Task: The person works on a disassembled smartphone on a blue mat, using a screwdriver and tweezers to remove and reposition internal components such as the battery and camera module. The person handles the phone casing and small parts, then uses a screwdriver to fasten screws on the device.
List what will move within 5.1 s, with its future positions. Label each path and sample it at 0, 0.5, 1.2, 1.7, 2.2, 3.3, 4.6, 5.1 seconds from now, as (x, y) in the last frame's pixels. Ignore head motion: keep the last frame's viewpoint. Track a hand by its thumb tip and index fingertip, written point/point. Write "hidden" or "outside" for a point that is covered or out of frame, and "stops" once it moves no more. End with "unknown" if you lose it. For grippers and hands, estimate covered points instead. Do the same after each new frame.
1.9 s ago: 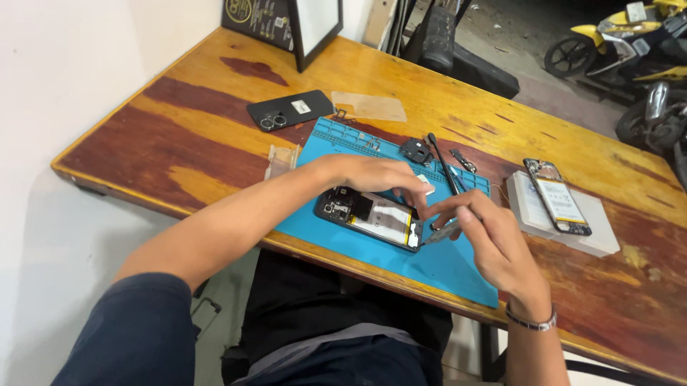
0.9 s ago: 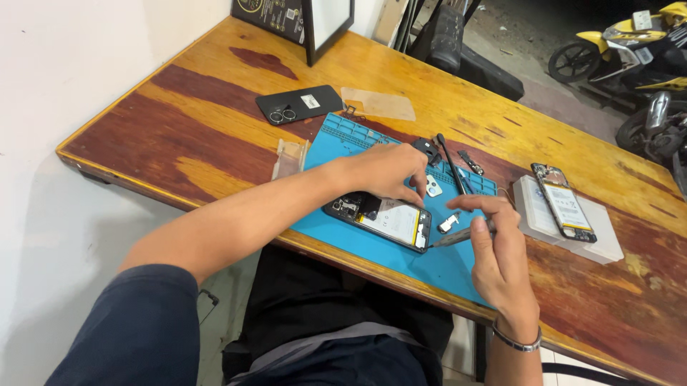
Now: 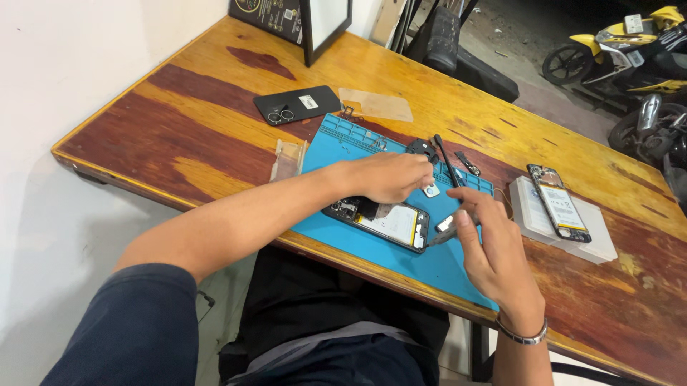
silver precision screwdriver: (450, 232) (447, 227) (443, 129) (440, 132) (437, 132) (377, 133) (354, 153) (352, 158)
left hand: (428, 184)/(421, 182) (428, 157)/(419, 165) (397, 119)/(394, 137) (396, 121)/(395, 135) (398, 120)/(396, 135) (377, 86)/(343, 157) (365, 101)/(323, 173) (360, 89)/(328, 158)
right hand: (461, 214)/(453, 194) (440, 211)/(443, 196) (451, 125)/(457, 126) (443, 127)/(450, 129) (439, 128)/(445, 130) (376, 113)/(382, 109) (349, 138)/(354, 133) (339, 150)/(345, 132)

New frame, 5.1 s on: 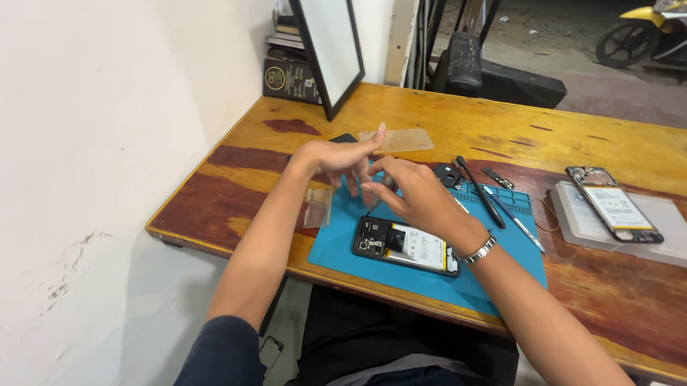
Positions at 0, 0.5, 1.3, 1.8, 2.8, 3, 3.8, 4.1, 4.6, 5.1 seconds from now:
silver precision screwdriver: (379, 194) (380, 195) (378, 195) (387, 192) (460, 143) (457, 143) (469, 123) (461, 129) stops
left hand: (380, 130)/(364, 196) (385, 125)/(365, 164) (383, 133)/(376, 162) (389, 144)/(379, 154) (418, 195)/(426, 188) (417, 198)/(424, 194) (418, 144)/(416, 157) (419, 140)/(416, 155) (422, 142)/(415, 152) (420, 140)/(426, 149)
right hand: (364, 188)/(369, 171) (369, 186)/(368, 165) (358, 188)/(362, 171) (387, 179)/(385, 170) (459, 125)/(464, 120) (455, 126)/(462, 121) (476, 101)/(482, 100) (465, 110)/(471, 105) stops

